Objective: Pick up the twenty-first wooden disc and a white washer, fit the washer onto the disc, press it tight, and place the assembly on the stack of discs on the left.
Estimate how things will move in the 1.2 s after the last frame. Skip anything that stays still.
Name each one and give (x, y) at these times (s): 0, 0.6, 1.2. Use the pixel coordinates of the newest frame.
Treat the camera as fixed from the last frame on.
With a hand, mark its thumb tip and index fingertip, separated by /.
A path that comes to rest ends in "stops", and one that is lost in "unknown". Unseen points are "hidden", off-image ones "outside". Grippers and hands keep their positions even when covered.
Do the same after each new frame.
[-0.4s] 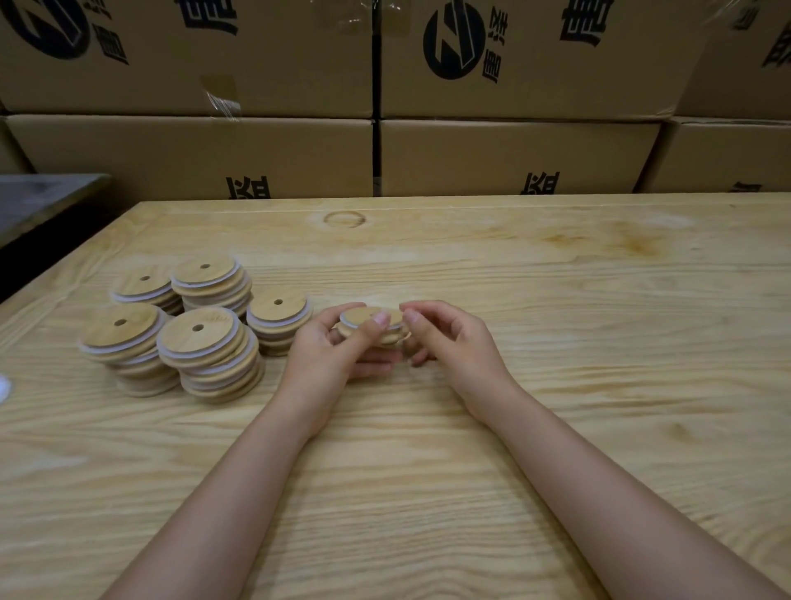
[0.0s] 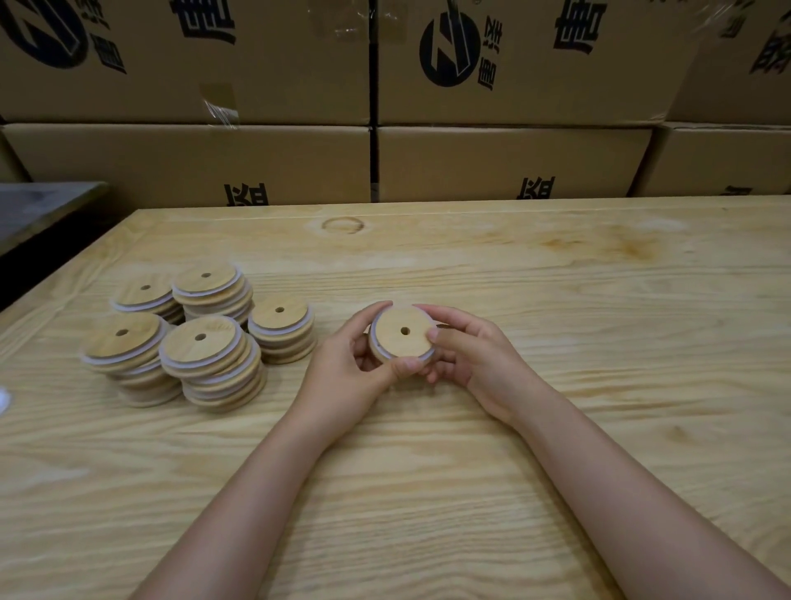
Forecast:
wooden disc with white washer: (403, 334) (380, 280) (278, 302)
left hand: (417, 362)/(395, 300) (401, 361)/(366, 384) (400, 375)/(363, 396)
right hand: (421, 333)/(407, 313) (396, 275)/(398, 261) (287, 299)/(305, 292)

